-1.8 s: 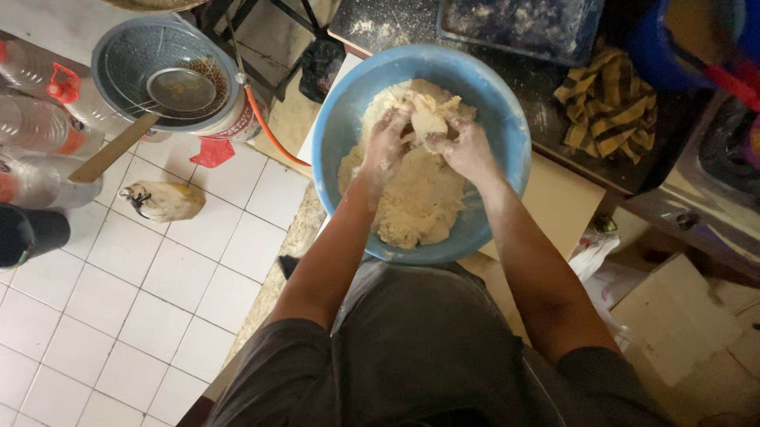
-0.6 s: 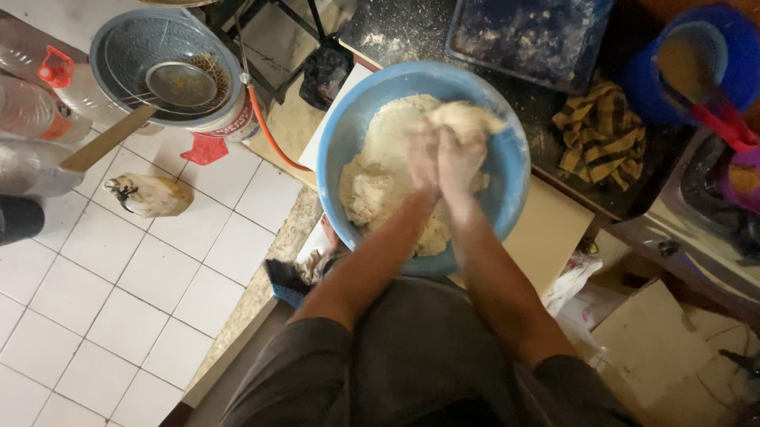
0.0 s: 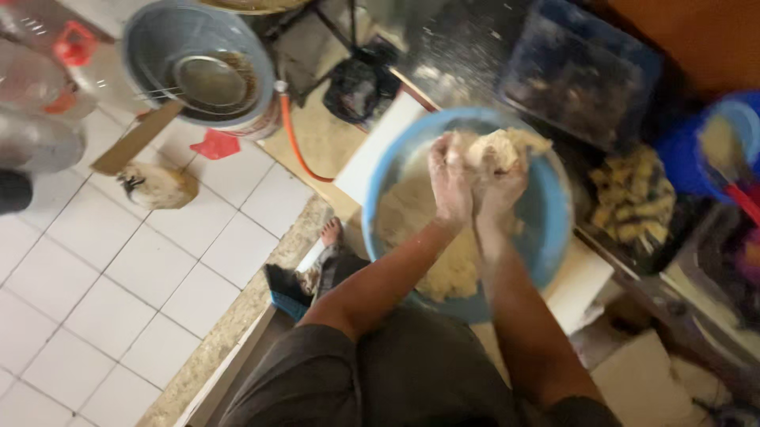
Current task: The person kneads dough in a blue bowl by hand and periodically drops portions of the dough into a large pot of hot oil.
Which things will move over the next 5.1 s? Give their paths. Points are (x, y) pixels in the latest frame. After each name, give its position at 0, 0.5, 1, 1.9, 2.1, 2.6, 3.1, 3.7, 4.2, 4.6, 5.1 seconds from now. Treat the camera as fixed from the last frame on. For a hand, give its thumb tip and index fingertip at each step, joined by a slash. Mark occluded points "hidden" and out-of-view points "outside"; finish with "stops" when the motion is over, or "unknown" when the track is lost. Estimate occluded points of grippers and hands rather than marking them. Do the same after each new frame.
floury dough mass: (427, 231) (427, 231) (427, 231) (471, 214) (491, 212) (483, 215) (468, 217) (464, 228) (465, 230) (454, 205) (462, 234)
floured dough portion: (499, 151) outside outside hidden hidden hidden hidden hidden hidden hidden hidden
floured dough portion: hidden hidden hidden hidden hidden hidden (484, 195) (474, 203) (476, 191) (472, 195) (466, 201)
left hand: (446, 149)/(448, 134) (266, 222)/(256, 210) (245, 254)/(244, 251) (412, 195)/(402, 172) (451, 205)/(436, 169) (452, 211)/(450, 192) (444, 187)/(453, 187) (452, 211)/(448, 192) (460, 179)/(461, 161) (427, 197)/(435, 174) (447, 187)/(455, 165)
right hand: (486, 143)/(508, 137) outside outside (471, 222)/(468, 227) (471, 215)/(466, 215) (496, 211)/(497, 197) (491, 209)/(494, 191) (493, 205)/(495, 200) (506, 191)/(510, 185) (495, 208)/(498, 201) (472, 214)/(470, 191)

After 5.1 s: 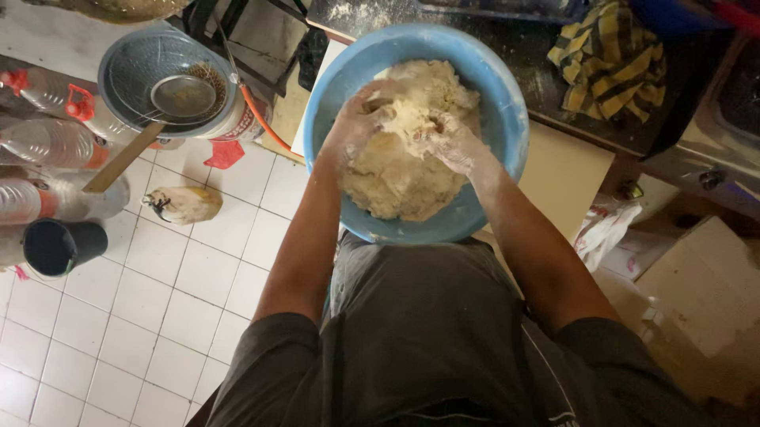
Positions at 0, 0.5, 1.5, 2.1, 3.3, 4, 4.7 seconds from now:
floury dough mass: (410, 154) (424, 130) (414, 125) (417, 140) (411, 157) (410, 140) (402, 135)
floured dough portion: (412, 121) hidden hidden (480, 88) (419, 115) (449, 100) (389, 129)
left hand: (387, 113)/(390, 88) (411, 151)/(377, 133) (387, 129)/(383, 120) (392, 100)/(392, 78) (383, 92)/(385, 108) (365, 129)/(351, 118) (377, 104)/(376, 106)
right hand: (420, 132)/(414, 110) (455, 138)/(434, 147) (448, 119)/(448, 107) (470, 101)/(468, 85) (416, 129)/(420, 95) (451, 102)/(456, 94) (381, 162)/(392, 122)

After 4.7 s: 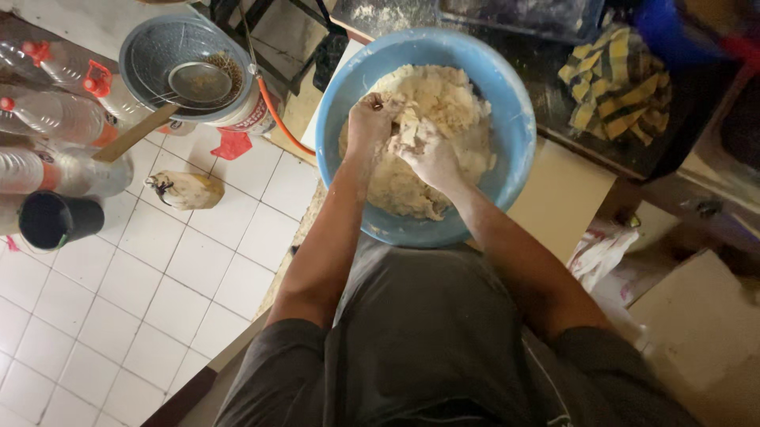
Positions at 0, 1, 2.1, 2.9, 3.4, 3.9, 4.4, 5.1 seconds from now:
floured dough portion: (408, 126) (477, 79) (523, 42) outside outside outside (739, 7) (463, 113)
left hand: (400, 100)/(398, 102) (438, 68)/(446, 73) (441, 56)/(452, 32) (405, 149)/(401, 151) (436, 144)/(426, 137) outside (612, 33)/(608, 37) (461, 134)/(456, 96)
right hand: (398, 157)/(412, 120) (490, 88)/(506, 74) (522, 49)/outside unknown

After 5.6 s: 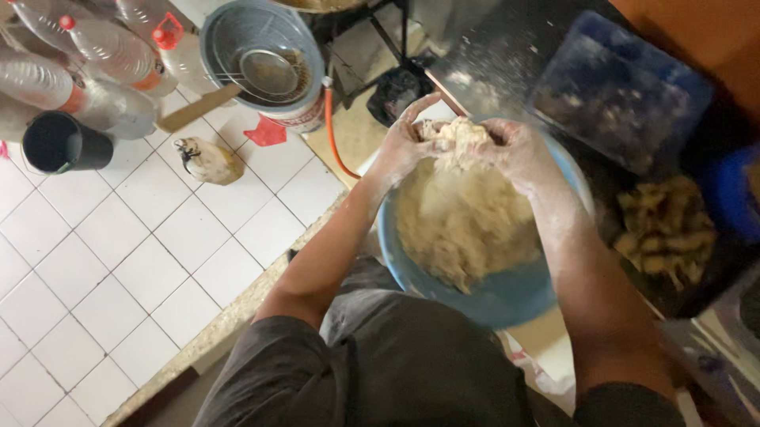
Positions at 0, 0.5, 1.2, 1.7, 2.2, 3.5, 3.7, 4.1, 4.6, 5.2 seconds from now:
floury dough mass: (461, 219) (461, 219) (461, 219) (515, 197) (529, 197) (541, 212) (545, 204) (539, 207) (554, 225) (554, 225)
floured dough portion: (457, 140) outside hidden hidden hidden hidden hidden hidden hidden hidden
floured dough portion: hidden hidden hidden hidden hidden (608, 197) (618, 187) (625, 201) (605, 196) (536, 182)
left hand: (446, 147)/(438, 102) (324, 168)/(317, 163) (457, 174)/(441, 142) (473, 194)/(489, 178) (511, 177)/(509, 177) (496, 153)/(494, 157) (507, 167)/(499, 133) (507, 184)/(503, 169) (479, 157)/(489, 150) (511, 169)/(517, 146)
right hand: (470, 151)/(464, 136) (357, 2)/outside (496, 135)/(507, 122) (528, 222)/(483, 204) (541, 207)/(527, 200) (599, 202)/(606, 191) (609, 196)/(614, 188) (628, 203)/(627, 195) (600, 205)/(613, 199) (579, 197)/(574, 189)

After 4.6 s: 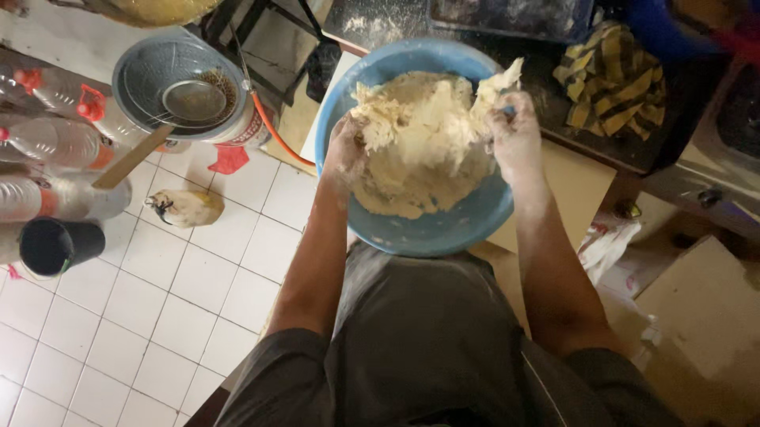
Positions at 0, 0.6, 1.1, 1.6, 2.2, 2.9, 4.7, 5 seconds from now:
floured dough portion: (493, 97) (418, 116) (415, 115) (424, 126) (460, 91) (443, 95) outside outside
left hand: (364, 115)/(372, 103) (388, 115)/(388, 88) (412, 130)/(407, 107) (417, 143)/(399, 126) (359, 95)/(356, 83) (376, 110)/(370, 96) (259, 280)/(256, 286) (246, 229)/(238, 230)
right hand: (493, 108)/(501, 97) (460, 112)/(456, 106) (423, 147)/(429, 109) (432, 139)/(436, 116) (442, 115)/(444, 97) (441, 105)/(461, 98) outside outside

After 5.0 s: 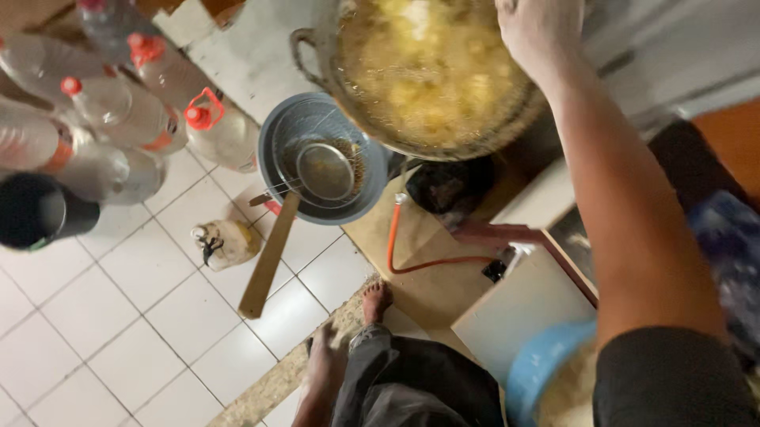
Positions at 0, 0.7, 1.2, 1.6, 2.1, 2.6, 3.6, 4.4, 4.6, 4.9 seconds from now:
floury dough mass: (572, 389) (595, 370) (637, 422) (567, 426) stops
floured dough portion: hidden hidden (607, 423) outside outside (647, 419) outside (483, 70) hidden hidden
left hand: (347, 335)/(332, 321) (565, 375)/(547, 339) outside/(593, 394) outside/(636, 400) outside/(642, 376) (615, 409)/(604, 382) (623, 417)/(601, 380) (330, 385)/(326, 395) (317, 399)/(314, 407) (366, 363)/(364, 348)
right hand: outside/(509, 8) (598, 425)/(573, 422) outside/(609, 416) outside outside outside outside (488, 60)/(501, 49) unknown

